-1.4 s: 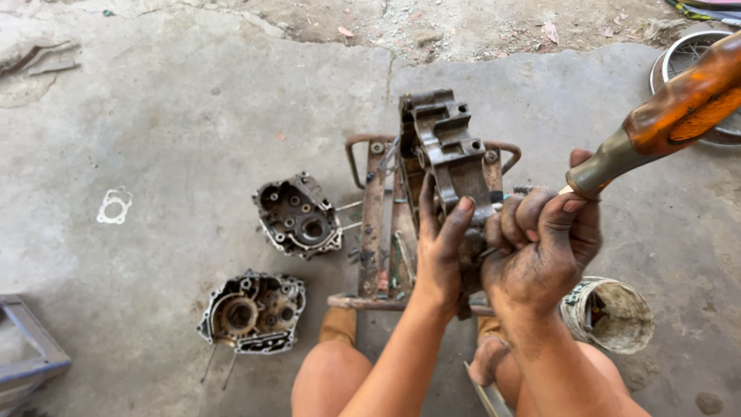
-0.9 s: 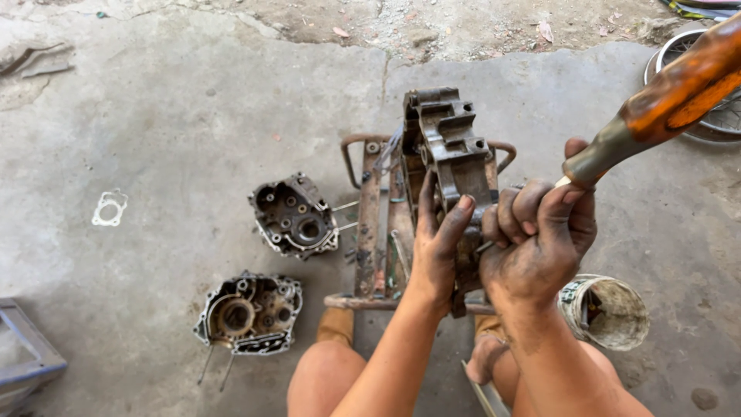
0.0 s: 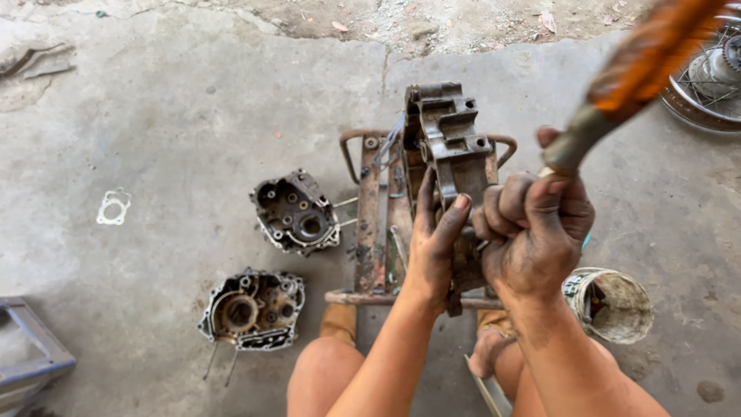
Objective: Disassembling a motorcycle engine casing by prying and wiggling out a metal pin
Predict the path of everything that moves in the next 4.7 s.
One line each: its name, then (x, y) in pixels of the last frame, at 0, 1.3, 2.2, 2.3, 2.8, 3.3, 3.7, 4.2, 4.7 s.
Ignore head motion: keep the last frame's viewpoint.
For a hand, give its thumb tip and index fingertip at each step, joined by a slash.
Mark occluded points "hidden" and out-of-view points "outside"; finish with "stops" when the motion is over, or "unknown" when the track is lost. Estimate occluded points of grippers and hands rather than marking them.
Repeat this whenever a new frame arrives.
dark metal engine casing half: (454, 183) (446, 189) (457, 198) (461, 197) (461, 199) (458, 196) (461, 195) (469, 196) (470, 194)
orange and gray screwdriver: (593, 120) (595, 97) (632, 101) (629, 99) (627, 101) (617, 101) (614, 102) (629, 86) (601, 94)
left hand: (460, 206)/(438, 165) (444, 202)/(433, 161) (459, 220)/(442, 172) (463, 222)/(443, 174) (466, 222)/(448, 175) (461, 220)/(442, 175) (471, 221)/(448, 174) stops
right hand: (548, 184)/(544, 134) (564, 146)/(568, 106) (589, 150)/(602, 115) (582, 149)/(593, 119) (576, 153)/(590, 120) (574, 150)/(582, 118) (565, 157)/(578, 122) (582, 141)/(592, 101) (561, 152)/(572, 108)

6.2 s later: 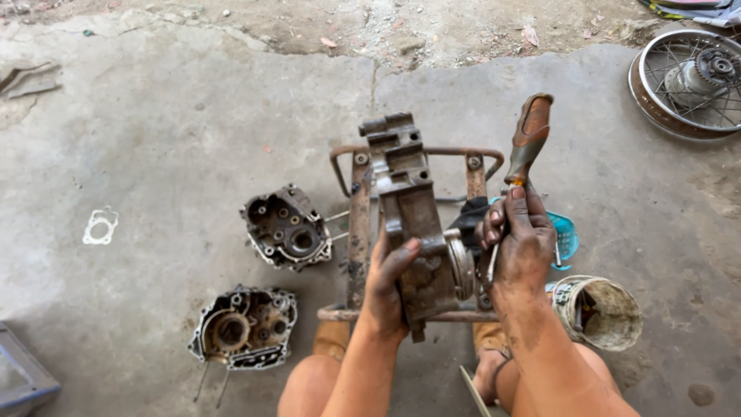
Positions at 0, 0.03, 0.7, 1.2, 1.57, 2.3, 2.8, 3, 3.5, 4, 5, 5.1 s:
dark metal engine casing half: (410, 222) (407, 220) (386, 224) (401, 218) (403, 219) (423, 213) (436, 206) (425, 203) (417, 210) (421, 205) (420, 217) (422, 213)
orange and gray screwdriver: (518, 174) (514, 174) (423, 213) hidden hidden hidden hidden hidden hidden hidden hidden hidden
black rag: (472, 220) (472, 220) (472, 220) (472, 220) (470, 216) (491, 201) hidden hidden hidden (404, 277) (412, 286) (408, 281)
left hand: (414, 247)/(404, 210) (407, 245)/(402, 212) (378, 241)/(397, 226) (395, 228)/(394, 202) (397, 226)/(392, 200) (417, 227)/(407, 182) (392, 230)/(422, 187) (394, 240)/(421, 192) (392, 231)/(411, 186) (386, 230)/(405, 188) (376, 210)/(396, 183) (389, 207)/(404, 179)
right hand: (519, 189)/(516, 174) (514, 190)/(510, 177) (430, 240)/(424, 220) (414, 233)/(416, 221) (453, 244)/(460, 217) (506, 227)/(527, 185) (424, 259)/(439, 250) (442, 236)/(443, 207) (418, 258)/(430, 252) (432, 242)/(449, 248) (431, 264)/(465, 262) (440, 245)/(465, 256)

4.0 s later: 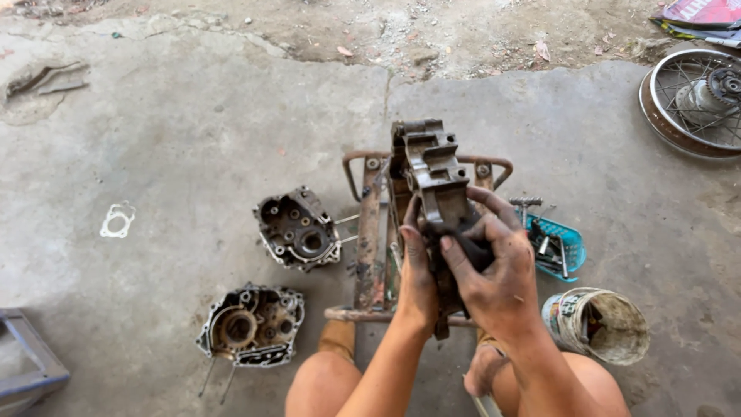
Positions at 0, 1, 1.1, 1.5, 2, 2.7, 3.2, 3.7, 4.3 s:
dark metal engine casing half: (438, 211) (436, 222) (438, 218) (443, 217) (440, 215) (446, 218) (444, 225) (439, 221) (435, 226)
black rag: (461, 253) (467, 264) (468, 257) (468, 262) (460, 259) (463, 258) (488, 265) (475, 271) (489, 270)
left hand: (403, 233)/(421, 194) (395, 213)/(412, 188) (407, 210)/(421, 184) (429, 227)/(425, 194) (420, 223)/(418, 190) (446, 221)/(434, 189) (432, 239)/(423, 202) (426, 233)/(423, 196) (416, 232)/(417, 199)
right hand: (448, 247)/(465, 253) (445, 268)/(480, 268) (455, 251)/(480, 262) (452, 253)/(483, 264) (440, 257)/(471, 266) (446, 250)/(442, 237) (459, 269)/(454, 259) (469, 287)/(458, 269) (470, 245)/(464, 224)

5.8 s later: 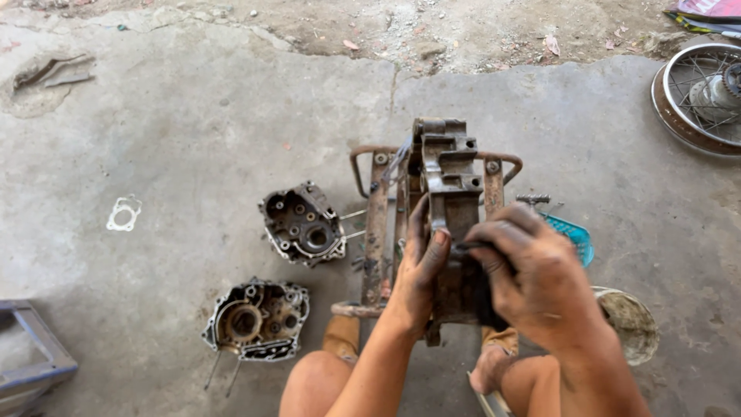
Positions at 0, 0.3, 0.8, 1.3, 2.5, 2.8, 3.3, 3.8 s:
dark metal engine casing half: (452, 220) (448, 220) (442, 216) (440, 218) (426, 212) (424, 214) (427, 211) (436, 213)
black rag: (489, 287) (502, 296) (482, 291) (485, 295) (474, 288) (475, 285) (481, 299) (489, 304)
left hand: (443, 237)/(431, 196) (437, 233)/(428, 193) (436, 231)/(419, 191) (432, 233)/(423, 197) (437, 207)/(412, 178) (416, 207)/(400, 181) (430, 211)/(410, 182) (429, 208)/(412, 176)
right hand: (474, 253)/(472, 242) (491, 260)/(480, 246) (470, 263)/(460, 246) (469, 262)/(465, 247) (451, 254)/(447, 247) (463, 241)/(466, 233) (448, 258)/(449, 256) (454, 274)/(455, 269)

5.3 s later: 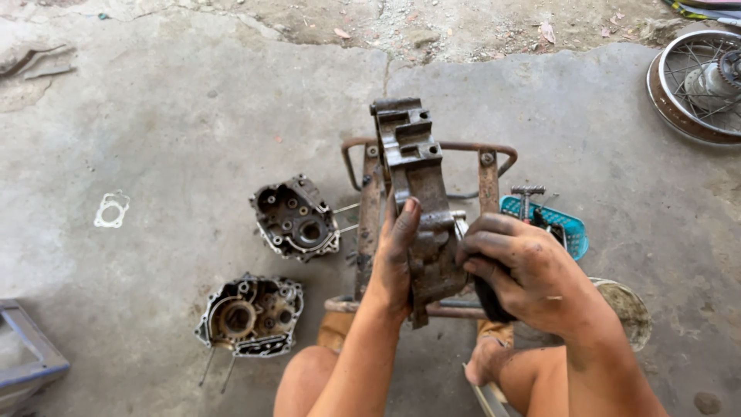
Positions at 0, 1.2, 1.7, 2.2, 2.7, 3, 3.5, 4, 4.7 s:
dark metal engine casing half: (421, 206) (429, 204) (431, 202) (438, 202) (435, 198) (446, 196) (448, 198) (443, 200) (442, 198)
black rag: (491, 294) (485, 270) (487, 283) (481, 290) (467, 281) (464, 295) (467, 308) (467, 310) (458, 307)
left hand: (412, 200)/(398, 176) (436, 223)/(417, 179) (440, 202)/(410, 169) (452, 206)/(422, 169) (425, 212)/(423, 174) (409, 206)/(437, 175) (415, 207)/(433, 177) (417, 207)/(428, 178) (414, 206)/(436, 177)
right hand: (462, 261)/(456, 255) (462, 260)/(461, 249) (456, 261)/(455, 256) (464, 250)/(461, 244) (446, 259)/(441, 249) (448, 252)/(446, 243) (456, 263)/(445, 256) (455, 263)/(443, 254) (448, 261)/(440, 253)

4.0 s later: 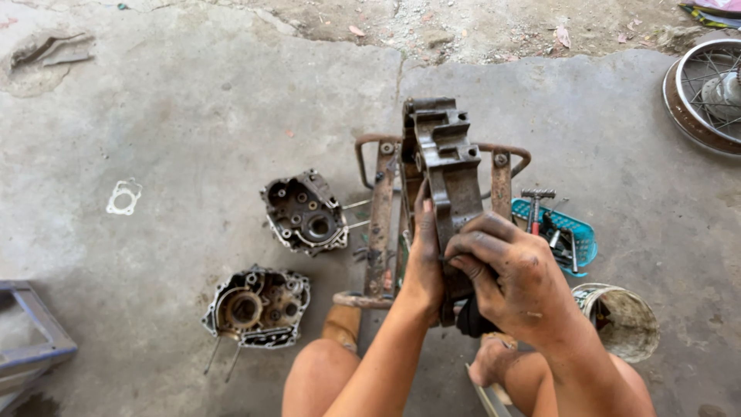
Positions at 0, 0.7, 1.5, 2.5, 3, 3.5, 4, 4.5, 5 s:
dark metal engine casing half: (450, 199) (450, 197) (437, 194) (445, 192) (436, 190) (438, 190) (445, 190) (454, 203) (447, 198)
black rag: (472, 310) (463, 307) (469, 289) (489, 282) (477, 287) (476, 283) (448, 302) (509, 266) (488, 246)
left hand: (424, 206)/(436, 177) (422, 205)/(444, 177) (448, 221)/(428, 172) (456, 224)/(432, 171) (446, 209)/(418, 173) (433, 205)/(423, 170) (443, 214)/(431, 169) (449, 231)/(441, 177) (451, 218)/(431, 173)
right hand: (461, 262)/(450, 253) (454, 261)/(447, 252) (469, 246)/(467, 237) (483, 242)/(482, 234) (460, 247)/(461, 243) (456, 269)/(463, 259) (440, 267)/(436, 260) (521, 220)/(535, 206) (459, 227)/(459, 221)

